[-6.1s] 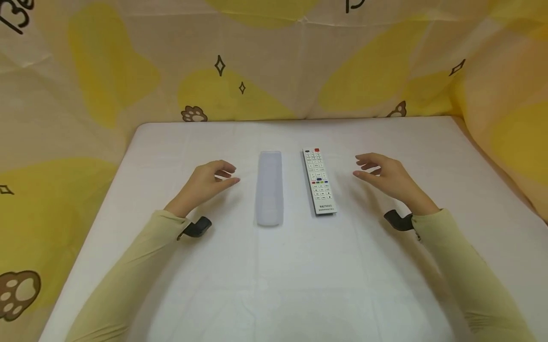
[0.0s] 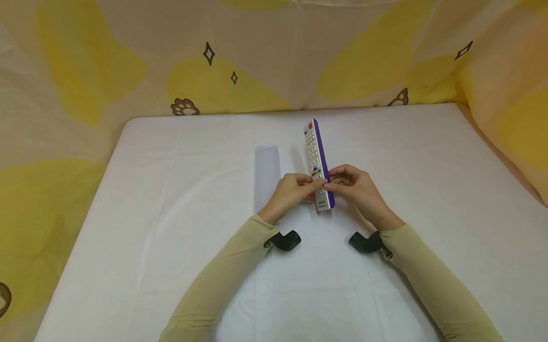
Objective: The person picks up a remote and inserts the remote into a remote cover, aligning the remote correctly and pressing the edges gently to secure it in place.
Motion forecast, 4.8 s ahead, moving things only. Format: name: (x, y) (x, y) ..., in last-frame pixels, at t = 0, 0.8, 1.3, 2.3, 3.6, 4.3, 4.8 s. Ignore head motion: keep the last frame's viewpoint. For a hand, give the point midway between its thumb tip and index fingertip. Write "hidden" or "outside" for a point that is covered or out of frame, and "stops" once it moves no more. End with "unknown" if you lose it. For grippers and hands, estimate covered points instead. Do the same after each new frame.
white and purple remote control: (319, 164) (322, 165) (324, 168) (324, 167) (322, 172) (321, 176) (321, 176)

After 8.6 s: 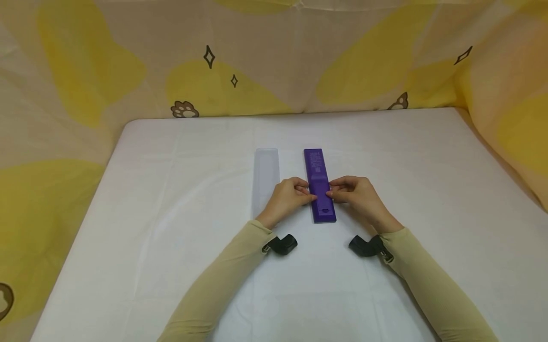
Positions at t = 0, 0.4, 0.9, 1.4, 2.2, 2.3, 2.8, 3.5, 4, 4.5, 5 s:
white and purple remote control: (319, 183) (309, 173) stops
left hand: (310, 192) (308, 187) (281, 181) (258, 185) (249, 188) (250, 189) (250, 196) (257, 194) (258, 195) (263, 193) (268, 193)
right hand: (326, 191) (326, 189) (314, 187) (293, 192) (275, 197) (275, 196) (274, 197) (277, 194) (279, 193) (277, 192) (272, 196)

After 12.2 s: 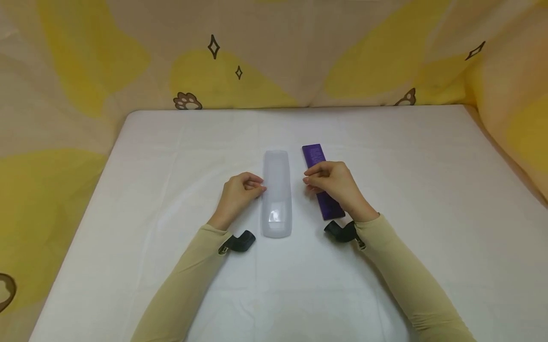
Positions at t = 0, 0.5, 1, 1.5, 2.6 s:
left hand: (260, 186) (259, 185) (303, 187) (310, 189) (312, 189)
right hand: (302, 178) (320, 173) (336, 181) (331, 187) (328, 189)

